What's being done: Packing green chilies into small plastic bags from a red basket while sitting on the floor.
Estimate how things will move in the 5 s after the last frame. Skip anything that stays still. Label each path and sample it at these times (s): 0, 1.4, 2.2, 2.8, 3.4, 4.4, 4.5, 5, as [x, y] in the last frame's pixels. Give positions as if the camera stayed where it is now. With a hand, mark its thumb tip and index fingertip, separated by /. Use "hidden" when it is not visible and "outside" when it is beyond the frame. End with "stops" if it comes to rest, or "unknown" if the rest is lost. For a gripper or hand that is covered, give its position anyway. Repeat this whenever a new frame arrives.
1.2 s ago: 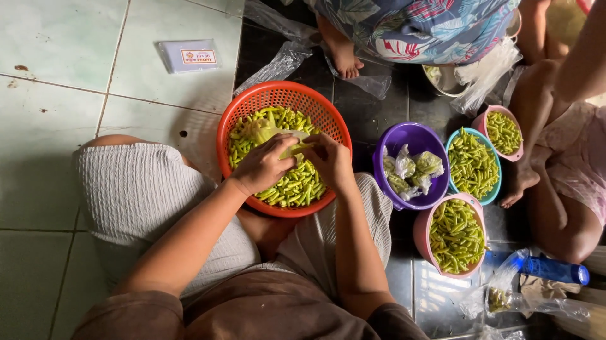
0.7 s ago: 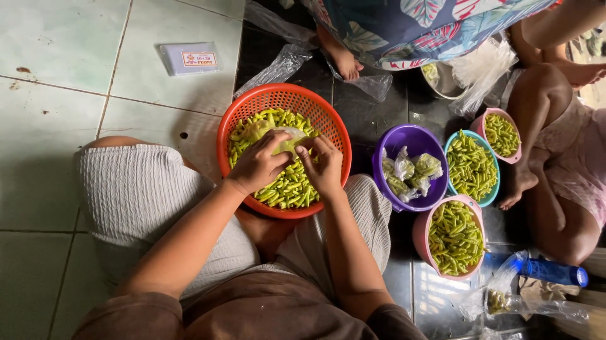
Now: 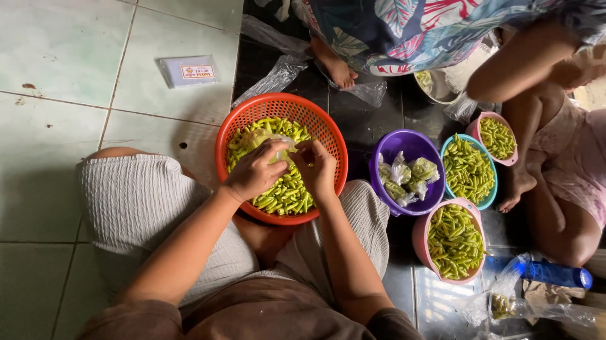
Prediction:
small clear plastic bag of green chilies: [265, 142] [281, 213] [284, 167] [271, 179] [274, 168] [266, 180] [267, 181] [270, 174]
left hand: [292, 166]/[284, 164] [291, 198]/[285, 225] [263, 158]/[280, 182] [263, 168]/[260, 162] [261, 176]/[276, 169] [263, 168]/[267, 167] [261, 170]/[269, 167] [260, 168]/[271, 162]
right hand: [290, 154]/[297, 147] [400, 141]/[390, 142] [268, 184]/[271, 186] [270, 166]/[276, 166] [278, 163]/[277, 159] [265, 174]/[268, 166] [266, 174]/[268, 164] [268, 167]/[276, 158]

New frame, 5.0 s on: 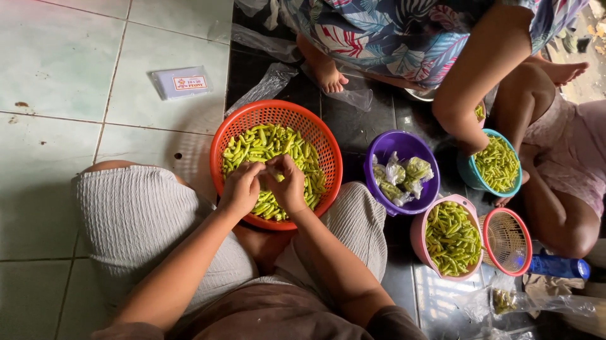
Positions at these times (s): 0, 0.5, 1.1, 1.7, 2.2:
small clear plastic bag of green chilies: [265, 180] [267, 179] [262, 179] [261, 180] [338, 162]
left hand: [254, 175]/[266, 168] [258, 175]/[266, 167] [254, 167]/[254, 164] [257, 170]/[259, 170] [244, 160]/[240, 155]
right hand: [263, 173]/[270, 164] [263, 170]/[265, 164] [261, 171]/[268, 159] [264, 169]/[257, 168] [355, 147]/[353, 153]

